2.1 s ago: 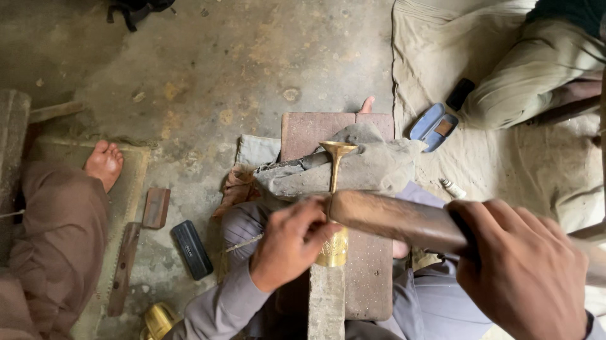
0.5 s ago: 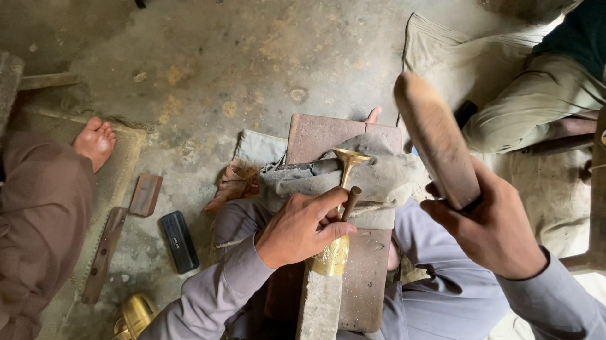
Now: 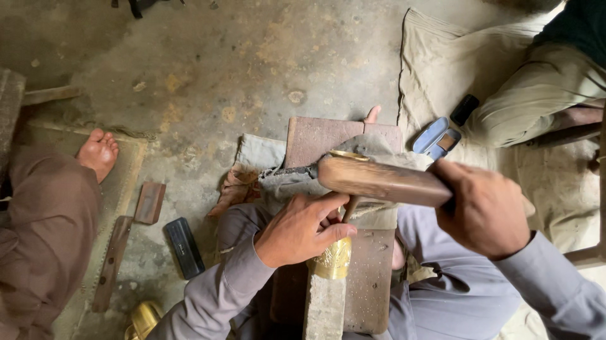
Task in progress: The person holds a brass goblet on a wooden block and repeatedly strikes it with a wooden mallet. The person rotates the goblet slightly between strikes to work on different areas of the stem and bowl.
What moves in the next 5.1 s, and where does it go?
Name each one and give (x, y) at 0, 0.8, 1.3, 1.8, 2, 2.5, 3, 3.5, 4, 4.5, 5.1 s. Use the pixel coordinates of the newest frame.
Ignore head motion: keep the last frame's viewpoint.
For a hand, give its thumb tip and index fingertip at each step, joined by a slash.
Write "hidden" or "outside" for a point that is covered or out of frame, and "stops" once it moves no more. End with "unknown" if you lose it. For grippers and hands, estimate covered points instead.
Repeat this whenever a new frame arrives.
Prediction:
long wooden mallet: (431, 189) (448, 195) (455, 209) (464, 206) (464, 208) (463, 207) (466, 206) (473, 205) (475, 212) (468, 207) (464, 213)
small metal chisel: (348, 212) (335, 221) (335, 220) (336, 218) (335, 218) (335, 217) (337, 215) (337, 214) (333, 211) (344, 215) (345, 217)
left hand: (356, 230)/(349, 199) (338, 241)/(332, 225) (339, 241)/(330, 225) (338, 238)/(332, 221) (339, 238)/(334, 221) (337, 237)/(337, 216) (338, 238)/(337, 217) (338, 236)/(338, 216) (342, 230)/(339, 211) (348, 236)/(344, 215) (348, 238)/(342, 220)
right hand: (438, 196)/(434, 178) (438, 207)/(441, 163) (457, 210)/(445, 180) (471, 221)/(456, 176) (472, 218)/(457, 183) (477, 226)/(462, 177) (465, 217)/(466, 167) (466, 217)/(469, 170) (475, 227)/(473, 184) (483, 220)/(467, 191) (470, 216)/(460, 199)

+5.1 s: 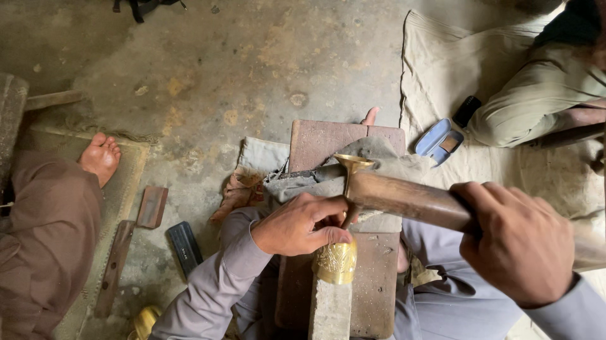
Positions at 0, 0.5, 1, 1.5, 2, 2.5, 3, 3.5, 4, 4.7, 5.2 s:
long wooden mallet: (469, 212) (472, 222) (487, 238) (508, 236) (483, 230) (445, 282) (385, 267) (406, 256) (472, 245) (485, 214) (506, 231)
small metal chisel: (348, 219) (350, 219) (333, 225) (350, 229) (352, 227) (304, 214) (304, 258) (290, 233) (311, 208) (344, 217) (363, 226)
left hand: (352, 241)/(346, 223) (351, 244)/(349, 222) (346, 244)/(334, 228) (355, 248)/(354, 222) (357, 247)/(353, 226) (317, 226)/(311, 216) (324, 266)/(313, 236) (301, 245)/(290, 228) (329, 230)/(315, 209) (353, 245)/(351, 215) (362, 247)/(364, 220)
right hand: (475, 216)/(465, 198) (478, 232)/(475, 207) (491, 250)/(498, 210) (467, 244)/(488, 208) (471, 241)/(480, 209) (434, 265)/(424, 235) (373, 303)/(365, 253) (403, 274)/(406, 239) (463, 252)/(475, 226) (480, 230)/(486, 186) (475, 237)/(500, 199)

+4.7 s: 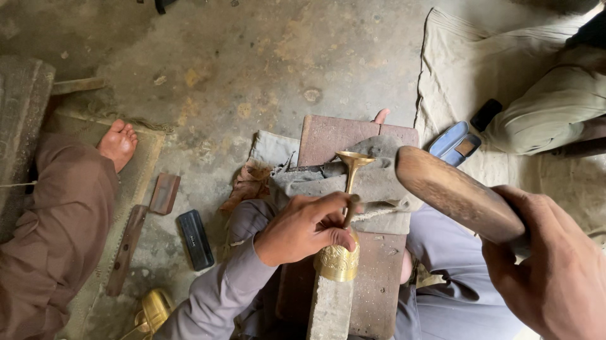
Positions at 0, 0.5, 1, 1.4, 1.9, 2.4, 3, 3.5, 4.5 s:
long wooden mallet: (497, 219) (518, 239) (502, 204) (472, 202) (478, 212) (478, 219) (504, 252) (496, 230) (507, 236)
small metal chisel: (349, 214) (367, 224) (355, 215) (354, 213) (352, 215) (353, 216) (367, 220) stops
left hand: (356, 242)/(356, 212) (365, 245)/(370, 219) (357, 237)/(350, 217) (358, 234)/(345, 215) (356, 236)/(348, 219) (357, 237)/(349, 220) (371, 242)/(362, 219) (372, 243)/(357, 221) (375, 243)/(355, 223)
right hand: (490, 236)/(500, 190) (485, 243)/(514, 206) (481, 224)/(488, 179) (487, 213)/(485, 174) (486, 228)/(478, 189) (475, 237)/(479, 197) (478, 259)/(508, 244) (482, 243)/(499, 207) (491, 245)/(509, 208)

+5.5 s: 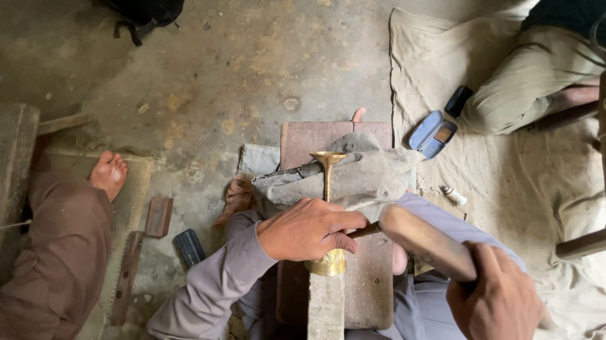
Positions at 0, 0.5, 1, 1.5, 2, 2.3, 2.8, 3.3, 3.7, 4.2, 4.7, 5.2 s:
long wooden mallet: (459, 263) (469, 254) (437, 204) (439, 206) (442, 215) (437, 204) (428, 209) (441, 216) (447, 213) (449, 213) (449, 213) (492, 240)
small metal chisel: (362, 232) (321, 216) (328, 218) (321, 227) (319, 230) (320, 224) (319, 235) (313, 243) (318, 239) (323, 235) (324, 234) (314, 211)
left hand: (357, 250)/(360, 227) (335, 231)/(324, 221) (340, 233)/(329, 215) (334, 234)/(321, 233) (333, 237)/(319, 235) (332, 236)/(321, 232) (335, 238)/(322, 233) (333, 239)/(325, 227) (336, 239)/(326, 223) (339, 240)/(325, 225) (340, 241)/(328, 231) (328, 223)/(321, 213)
right hand: (461, 272)/(473, 246) (442, 273)/(459, 250) (449, 202)/(439, 172) (429, 193)/(416, 160) (438, 205)/(424, 175) (449, 224)/(443, 165) (438, 214)/(427, 170) (450, 222)/(432, 180) (444, 212)/(427, 177) (451, 216)/(433, 178) (457, 220)/(435, 174) (500, 254)/(493, 203)

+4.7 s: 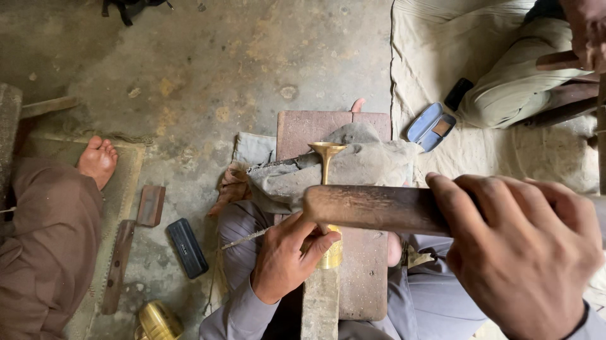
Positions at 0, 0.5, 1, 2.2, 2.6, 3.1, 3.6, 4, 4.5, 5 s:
long wooden mallet: (453, 212) (491, 241) (480, 189) (454, 171) (465, 180) (461, 184) (461, 183) (447, 168) (447, 178) (372, 244)
small metal chisel: (322, 229) (313, 205) (336, 205) (328, 205) (330, 205) (329, 206) (330, 205) (331, 206) (333, 204) (299, 224)
left hand: (338, 236)/(326, 226) (327, 218)/(320, 207) (346, 225)/(334, 203) (338, 227)/(326, 213) (340, 226)/(328, 210) (342, 228)/(323, 218) (341, 223)/(325, 212) (342, 228)/(326, 212) (340, 226)/(324, 211) (307, 242)/(299, 231)
right hand: (459, 220)/(442, 173) (498, 256)/(495, 205) (460, 211)/(472, 167) (453, 180)/(453, 149) (461, 183)/(452, 156) (457, 187)/(437, 160) (459, 184)/(452, 155) (455, 188)/(442, 166) (456, 192)/(456, 172) (362, 275)/(348, 231)

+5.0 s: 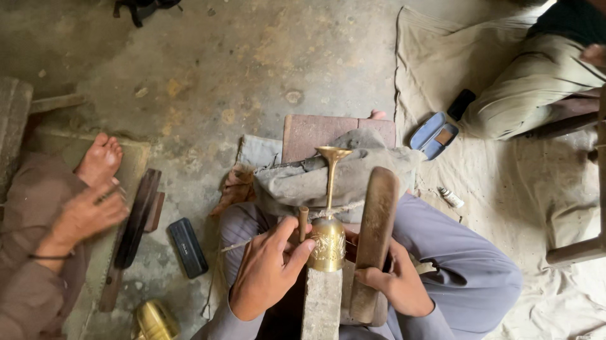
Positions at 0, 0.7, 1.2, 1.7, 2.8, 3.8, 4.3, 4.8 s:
long wooden mallet: (374, 246) (431, 245) (476, 191) (442, 180) (446, 169) (528, 243) (513, 293) hidden
small metal chisel: (302, 225) (317, 201) (340, 206) (331, 202) (326, 203) (287, 214) hidden hidden
engraved brass goblet: (328, 224) (327, 228) (327, 228) (327, 228) (327, 228) (327, 228) (321, 206) (318, 166)
left hand: (310, 243)/(301, 232) (329, 218)/(327, 200) (343, 227)/(335, 211) (337, 227)/(328, 213) (330, 226)/(327, 213) (302, 227)/(299, 228) (335, 239)/(297, 207) (331, 195)/(300, 178)
right hand: (364, 276)/(350, 233) (418, 265)/(420, 240) (460, 217)/(477, 188) (453, 198)/(444, 157) (458, 184)/(450, 164) (495, 260)/(518, 219) (428, 250)/(439, 241) (360, 167)/(367, 157)

